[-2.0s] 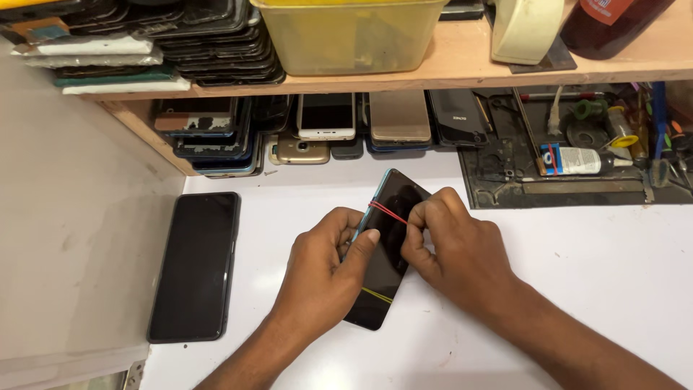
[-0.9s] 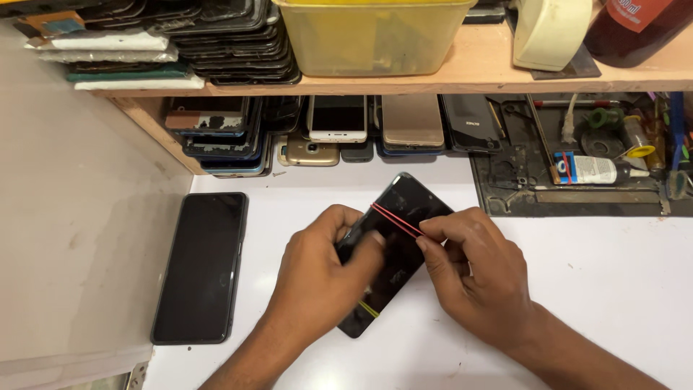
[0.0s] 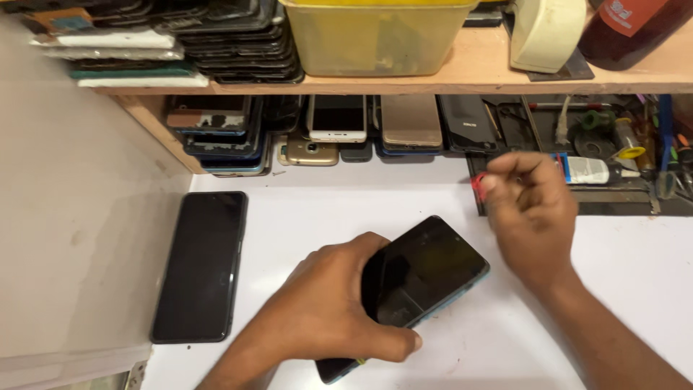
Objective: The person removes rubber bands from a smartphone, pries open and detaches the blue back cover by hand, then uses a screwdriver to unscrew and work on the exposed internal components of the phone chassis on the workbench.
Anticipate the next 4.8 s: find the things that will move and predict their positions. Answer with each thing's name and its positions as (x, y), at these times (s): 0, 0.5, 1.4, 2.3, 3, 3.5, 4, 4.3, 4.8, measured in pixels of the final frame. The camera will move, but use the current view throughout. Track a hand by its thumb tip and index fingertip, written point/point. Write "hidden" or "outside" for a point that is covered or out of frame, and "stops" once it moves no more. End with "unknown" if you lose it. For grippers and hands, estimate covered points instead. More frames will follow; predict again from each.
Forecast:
light blue smartphone: (403, 295) (380, 227) (310, 205) (279, 179) (312, 157) (352, 182) (342, 189) (358, 203) (359, 224)
red rubber band: (478, 186) (471, 151) (448, 157) stops
yellow rubber band: (361, 361) (368, 276) (299, 242) (290, 223) (365, 189) (410, 209) (487, 164) (462, 164) (499, 171)
left hand: (404, 346)/(388, 266) (380, 219)/(410, 222) (308, 200)/(332, 196) (282, 168)/(298, 173) (298, 138)/(327, 164) (317, 154)/(356, 179) (338, 179)/(359, 192) (353, 192)/(361, 186) (362, 230)/(357, 177)
right hand: (486, 175)/(494, 165) (485, 160)/(483, 152) (328, 249)/(331, 236) (334, 253)/(336, 247) (403, 228)/(406, 227) (448, 236)/(450, 238) (488, 169)/(494, 171) (472, 169)/(482, 165) (422, 226)/(427, 195)

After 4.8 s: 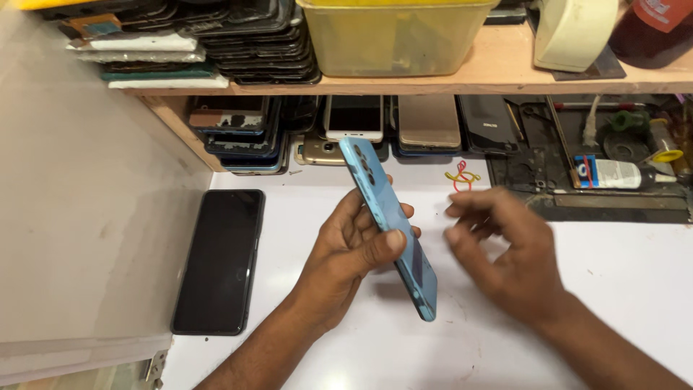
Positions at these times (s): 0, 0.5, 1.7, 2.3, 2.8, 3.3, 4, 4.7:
light blue smartphone: (390, 227) (391, 232) (457, 219) (461, 245) (461, 214) (458, 219) (434, 230) (441, 238)
left hand: (395, 234)/(388, 182) (401, 264)/(385, 189) (438, 234)/(439, 205) (421, 214)/(394, 174) (411, 187)/(397, 168) (396, 176)/(395, 163) (387, 208)/(387, 184) (375, 219)/(377, 166)
right hand: (451, 232)/(457, 202) (419, 317)/(421, 237) (494, 270)/(492, 229) (486, 288)/(498, 256) (514, 218)/(502, 193) (520, 222)/(469, 212) (498, 247)/(456, 224) (475, 227)/(442, 232)

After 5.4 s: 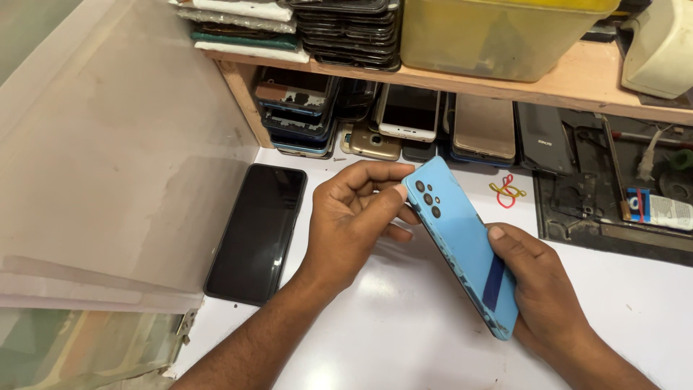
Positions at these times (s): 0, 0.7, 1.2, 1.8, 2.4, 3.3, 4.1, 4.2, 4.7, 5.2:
light blue smartphone: (462, 245) (463, 244) (461, 240) (459, 237) (442, 242) (483, 250) (453, 240) (437, 232) (407, 235) (428, 272)
left hand: (397, 190)/(413, 171) (401, 186)/(409, 180) (410, 196)/(409, 172) (426, 216)/(414, 162) (403, 193)/(410, 185) (438, 279)/(448, 248) (438, 289)/(417, 168) (409, 253)/(396, 158) (357, 192)/(379, 174) (405, 243)/(407, 185)
right hand: (497, 231)/(466, 244) (502, 232)/(476, 247) (501, 231)/(473, 245) (502, 232)/(472, 243) (492, 249)/(484, 238) (566, 215)/(532, 229) (501, 221)/(479, 242) (500, 229)/(477, 233) (474, 283)/(442, 247) (453, 317)/(439, 242)

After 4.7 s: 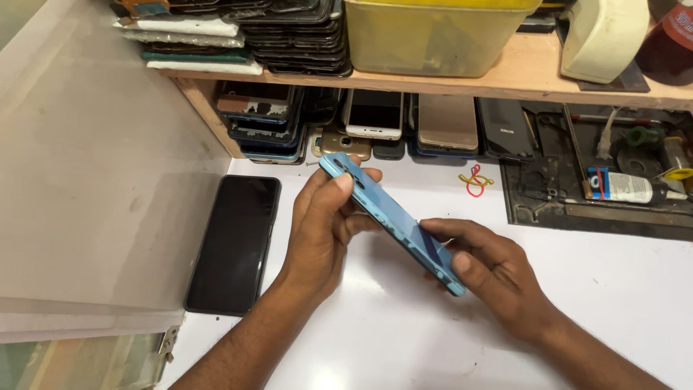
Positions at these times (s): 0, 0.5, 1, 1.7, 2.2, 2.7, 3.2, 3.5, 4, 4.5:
light blue smartphone: (392, 220) (414, 251) (416, 306) (425, 304) (422, 300) (424, 306) (420, 301) (409, 274) (417, 246) (433, 269)
left hand: (340, 181)/(361, 164) (390, 225)/(388, 172) (417, 249)/(423, 212) (428, 252)/(430, 228) (425, 248)/(429, 225) (426, 250)/(432, 228) (414, 247)/(425, 231) (388, 217)/(403, 197) (387, 200)/(387, 171) (415, 208)/(431, 244)
right hand: (458, 258)/(427, 229) (441, 290)/(423, 223) (452, 213)/(445, 197) (451, 197)/(449, 191) (454, 191)/(453, 186) (451, 195)/(451, 193) (442, 197)/(438, 189) (428, 192)/(433, 170) (430, 297)/(426, 234) (467, 190)/(468, 189)

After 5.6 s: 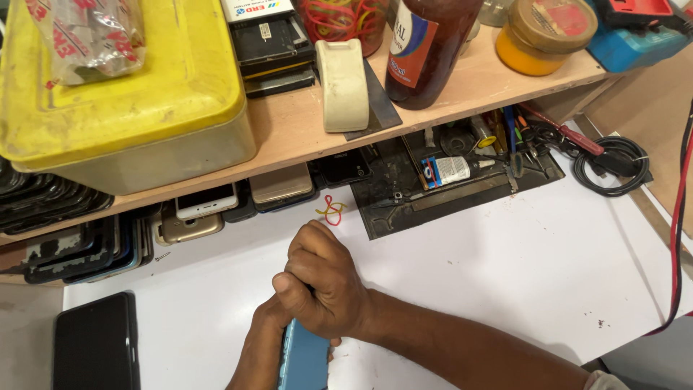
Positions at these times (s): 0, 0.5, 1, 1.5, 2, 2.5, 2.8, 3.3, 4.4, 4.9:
light blue smartphone: (305, 344) (305, 347) (304, 342) (273, 306) (266, 271) (267, 273) (264, 273) (260, 274) (247, 277) (254, 269)
left hand: (304, 306)/(322, 318) (330, 341)/(314, 296) (328, 330)/(311, 301) (231, 277)/(230, 238) (216, 261)/(209, 223) (215, 268)/(208, 224) (214, 269)/(208, 228) (225, 274)/(208, 233) (201, 276)/(186, 239) (238, 296)/(199, 230)
right hand: (278, 280)/(296, 288) (276, 279)/(296, 291) (271, 279)/(291, 290) (265, 265)/(275, 232) (273, 322)/(279, 256) (277, 321)/(286, 249) (276, 323)/(285, 253) (269, 330)/(279, 256) (256, 347)/(280, 259) (257, 335)/(290, 252)

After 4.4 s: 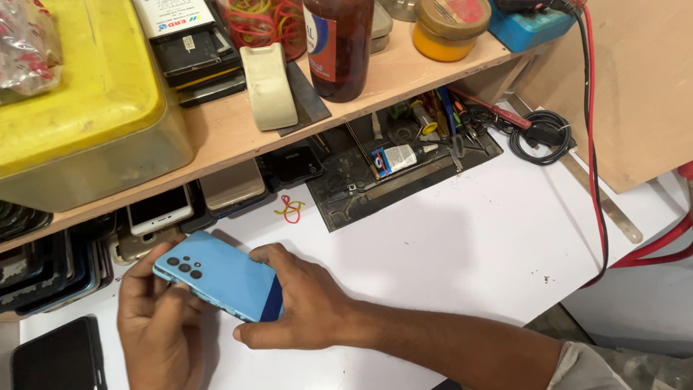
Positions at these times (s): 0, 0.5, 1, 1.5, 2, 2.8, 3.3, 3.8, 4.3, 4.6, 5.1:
light blue smartphone: (227, 277) (233, 269) (232, 285) (258, 331) (284, 341) (295, 328) (302, 332) (299, 339) (302, 342) (304, 339) (304, 319)
left hand: (181, 282)/(162, 249) (220, 297)/(174, 239) (194, 275)/(218, 238) (236, 282)/(293, 297) (268, 287)/(318, 290) (285, 277)/(325, 272) (295, 282)/(331, 280) (289, 279)/(330, 290) (296, 280)/(330, 294) (298, 283)/(331, 291) (309, 300)/(332, 269)
right hand: (244, 340)/(258, 258) (243, 329)/(267, 249) (234, 324)/(249, 257) (262, 264)/(257, 237) (280, 247)/(290, 248) (293, 249)/(302, 256) (300, 252)/(310, 263) (289, 273)/(302, 273) (290, 275)/(308, 279) (294, 274)/(310, 279) (304, 251)/(312, 260)

